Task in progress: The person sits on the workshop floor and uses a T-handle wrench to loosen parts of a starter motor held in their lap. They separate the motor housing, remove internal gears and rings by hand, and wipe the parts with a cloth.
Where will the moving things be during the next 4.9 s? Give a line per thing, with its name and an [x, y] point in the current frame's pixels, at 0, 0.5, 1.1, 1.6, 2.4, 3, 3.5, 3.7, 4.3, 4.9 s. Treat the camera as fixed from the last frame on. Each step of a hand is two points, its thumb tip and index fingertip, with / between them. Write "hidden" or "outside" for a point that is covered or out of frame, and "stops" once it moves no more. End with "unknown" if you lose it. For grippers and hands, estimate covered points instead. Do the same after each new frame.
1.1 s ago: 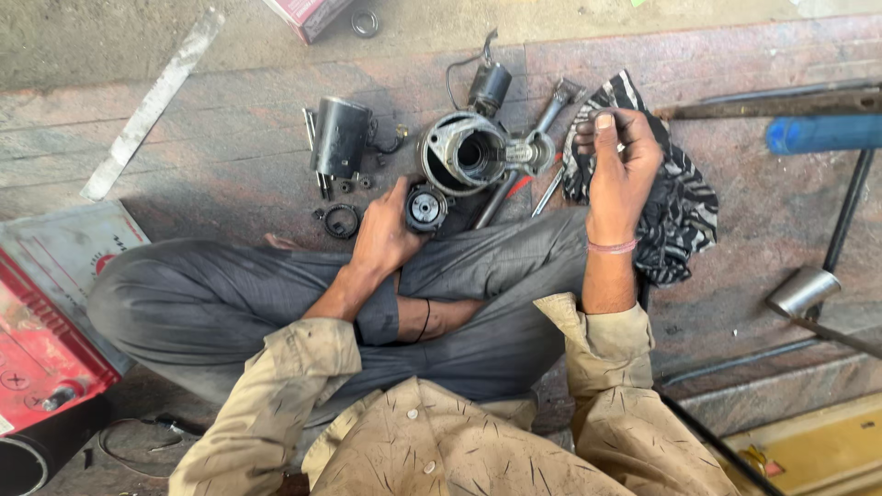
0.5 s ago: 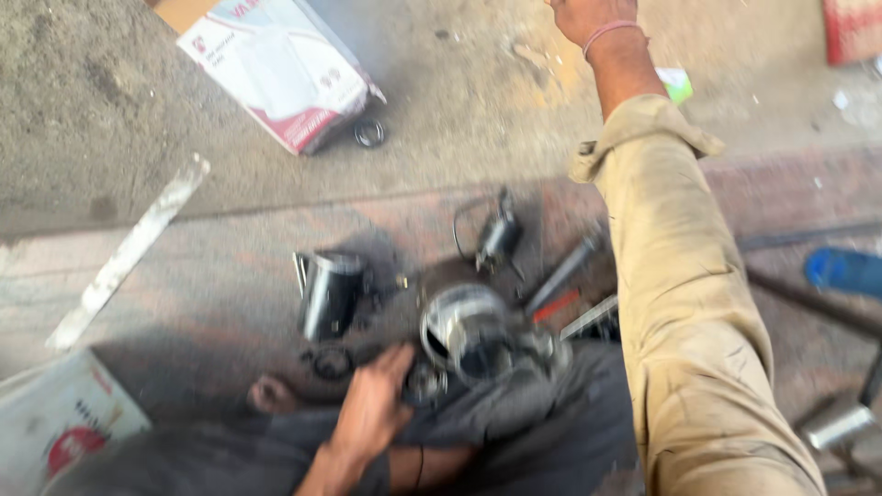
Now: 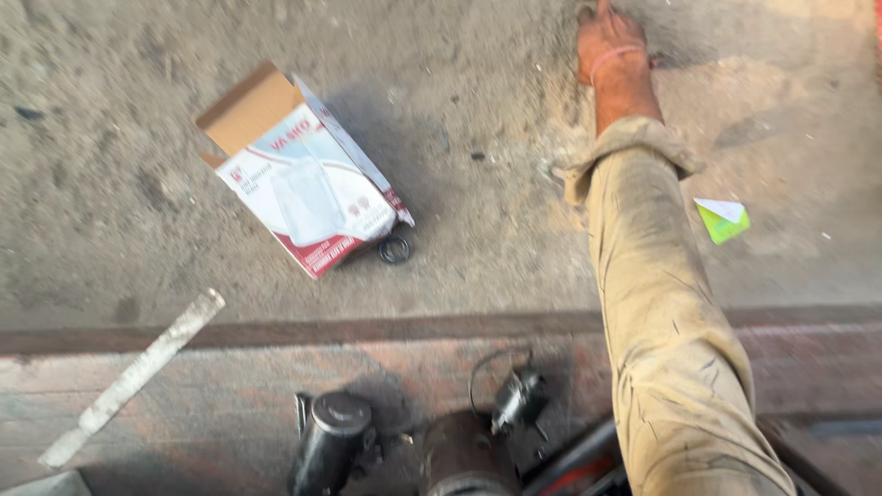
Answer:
small black motor part: [586, 17] [592, 15] [586, 405] [598, 443] [553, 474] outside [472, 480] [476, 488] [487, 482] [515, 479]
round black gear assembly with silver face: hidden hidden outside [408, 489] outside outside outside outside outside outside
black solenoid with wire: [518, 397] [518, 397] [518, 397] [518, 397] [596, 451] outside stops
right hand: [585, 64]/outside [572, 77]/[567, 16] [597, 454]/[580, 413] [597, 474]/[585, 446] [557, 442]/[522, 402] [486, 488]/[497, 454] [446, 491]/[460, 429] [457, 487]/[455, 442] [470, 467]/[460, 440] [493, 465]/[506, 445]

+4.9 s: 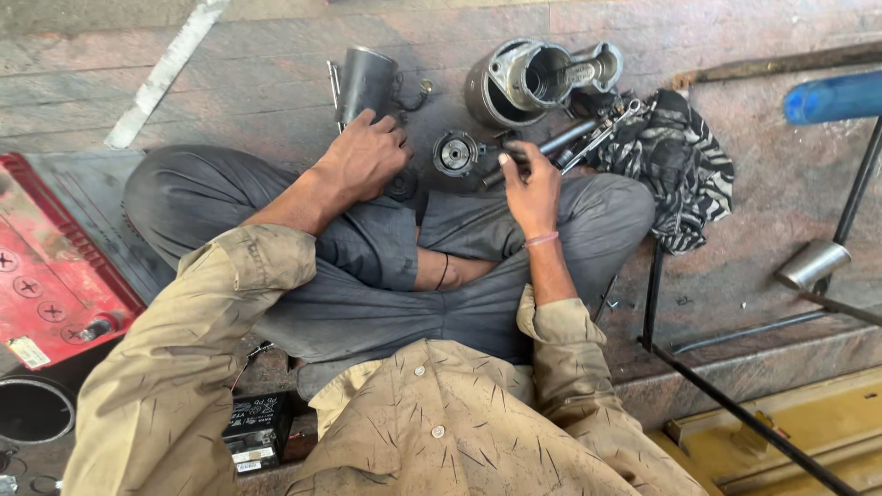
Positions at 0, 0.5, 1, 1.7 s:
left hand: [390, 162]/[396, 155] [352, 115]/[360, 98] [342, 134]/[340, 132] [362, 146]/[360, 149]

